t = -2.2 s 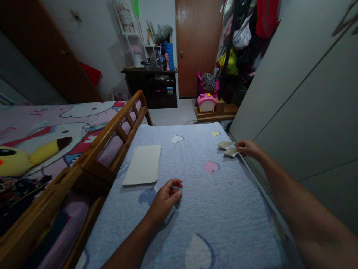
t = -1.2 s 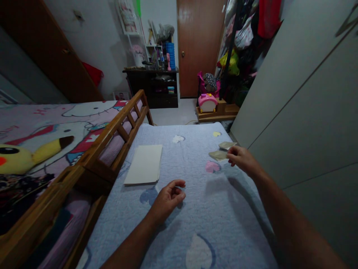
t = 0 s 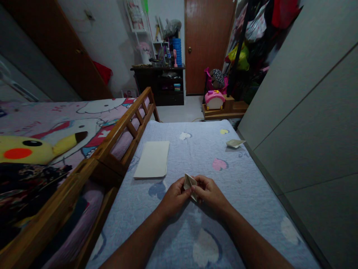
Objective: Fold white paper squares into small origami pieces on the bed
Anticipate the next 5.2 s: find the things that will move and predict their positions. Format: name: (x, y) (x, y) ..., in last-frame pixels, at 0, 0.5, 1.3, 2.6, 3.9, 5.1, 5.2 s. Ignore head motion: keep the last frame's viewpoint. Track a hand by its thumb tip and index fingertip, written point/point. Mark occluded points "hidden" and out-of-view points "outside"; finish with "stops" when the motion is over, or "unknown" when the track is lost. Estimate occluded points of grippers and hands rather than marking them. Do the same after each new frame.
folded paper boat: (190, 185) (190, 188) (192, 191) (192, 190) (192, 177) (239, 153) (239, 153)
left hand: (196, 188)/(197, 181) (192, 185)/(193, 187) (189, 188)/(189, 193) (188, 182)/(190, 179) (188, 180)/(187, 174) (191, 185)/(188, 176) (191, 185)/(188, 176)
right hand: (191, 188)/(190, 186) (193, 189)/(189, 190) (195, 186)/(197, 192) (194, 187)/(191, 191) (203, 189)/(199, 191) (248, 154)/(247, 153) (249, 154)/(247, 152)

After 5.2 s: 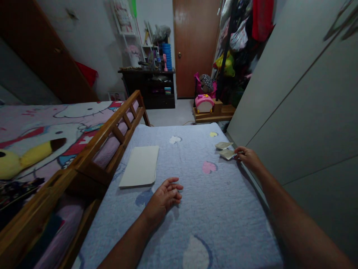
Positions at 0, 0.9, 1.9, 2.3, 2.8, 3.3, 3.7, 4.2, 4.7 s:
left hand: (180, 190)/(177, 181) (180, 191)/(178, 181) (156, 178)/(154, 171) (155, 180)/(152, 172) (151, 183)/(152, 175) (142, 171)/(143, 167) (141, 171)/(142, 167) stops
right hand: (236, 155)/(235, 154) (237, 150)/(238, 148) (180, 184)/(177, 183) (181, 183)/(177, 184) (181, 183)/(178, 183) (147, 188)/(146, 172) (143, 181)/(141, 174) (143, 180)/(142, 180) (142, 179)/(144, 182)

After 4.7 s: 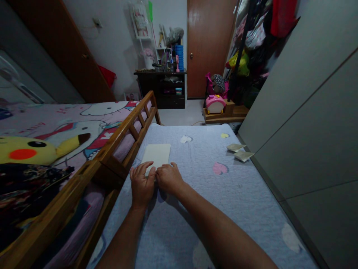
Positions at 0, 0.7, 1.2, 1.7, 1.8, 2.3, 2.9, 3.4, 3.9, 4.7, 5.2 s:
white paper sheet: (156, 158) (155, 161) (186, 178) (189, 192) (191, 189) (192, 188) (192, 196) stops
left hand: (153, 168)/(154, 164) (171, 181)/(174, 178) (169, 179)/(169, 168) (174, 185)/(179, 177) (180, 203)/(186, 187) (185, 201)/(183, 205) (183, 194)/(182, 197) (180, 190)/(178, 196) (177, 189)/(176, 194) stops
right hand: (156, 175)/(156, 178) (169, 156)/(165, 157) (201, 187)/(194, 187) (206, 205)/(199, 210) (208, 203)/(200, 207) (211, 202)/(205, 199) (206, 193)/(207, 197) (205, 191)/(205, 180) (205, 191)/(205, 185) (205, 193)/(204, 191) (203, 196)/(203, 196)

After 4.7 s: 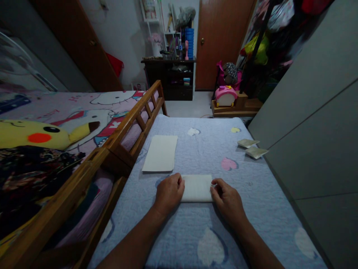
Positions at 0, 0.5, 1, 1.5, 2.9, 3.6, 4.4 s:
left hand: (181, 180)/(181, 185) (181, 181)/(181, 186) (183, 182)/(181, 187) (182, 181)/(181, 187) (182, 181)/(182, 186) (192, 201)/(197, 196) (184, 224)/(187, 206)
right hand: (212, 188)/(211, 186) (210, 191)/(210, 190) (211, 193)/(211, 195) (212, 193)/(209, 193) (212, 193)/(203, 189) (204, 194)/(202, 191) (200, 195)/(202, 190)

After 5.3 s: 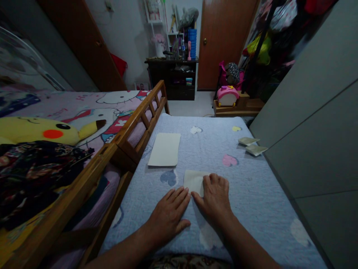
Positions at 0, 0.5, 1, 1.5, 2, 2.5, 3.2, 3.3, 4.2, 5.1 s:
white paper sheet: (196, 183) (199, 184) (202, 186) (204, 185) (204, 185) (206, 184) (200, 183) stops
left hand: (188, 220)/(192, 196) (184, 213)/(187, 197) (180, 212)/(186, 197) (189, 196)/(196, 191) (189, 194)/(192, 196) (184, 175)/(189, 175) (192, 192)/(193, 194) (191, 191)/(193, 185) (191, 186)/(194, 184) (191, 187)/(193, 183)
right hand: (195, 190)/(203, 182) (209, 191)/(210, 179) (218, 194)/(218, 176) (219, 194)/(218, 177) (223, 199)/(221, 178) (221, 186)/(215, 183) (212, 193)/(206, 195) (210, 191)/(207, 193) (210, 186)/(210, 177) (210, 185)/(210, 178)

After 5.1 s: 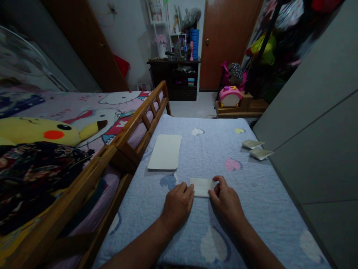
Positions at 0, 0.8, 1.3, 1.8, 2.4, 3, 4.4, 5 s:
white paper sheet: (202, 188) (201, 188) (200, 187) (198, 187) (202, 187) (202, 188) (198, 181) (198, 179)
left hand: (192, 193)/(194, 188) (191, 193)/(194, 188) (193, 195)/(193, 197) (188, 205)/(192, 200) (187, 205)/(192, 201) (190, 197)/(188, 183) (190, 194)/(196, 193) (191, 187)/(193, 189)
right hand: (212, 190)/(212, 182) (212, 190)/(210, 191) (208, 190)/(207, 192) (196, 192)/(205, 188) (215, 193)/(218, 183) (215, 191)/(213, 175) (203, 196)/(201, 200) (206, 192)/(203, 189)

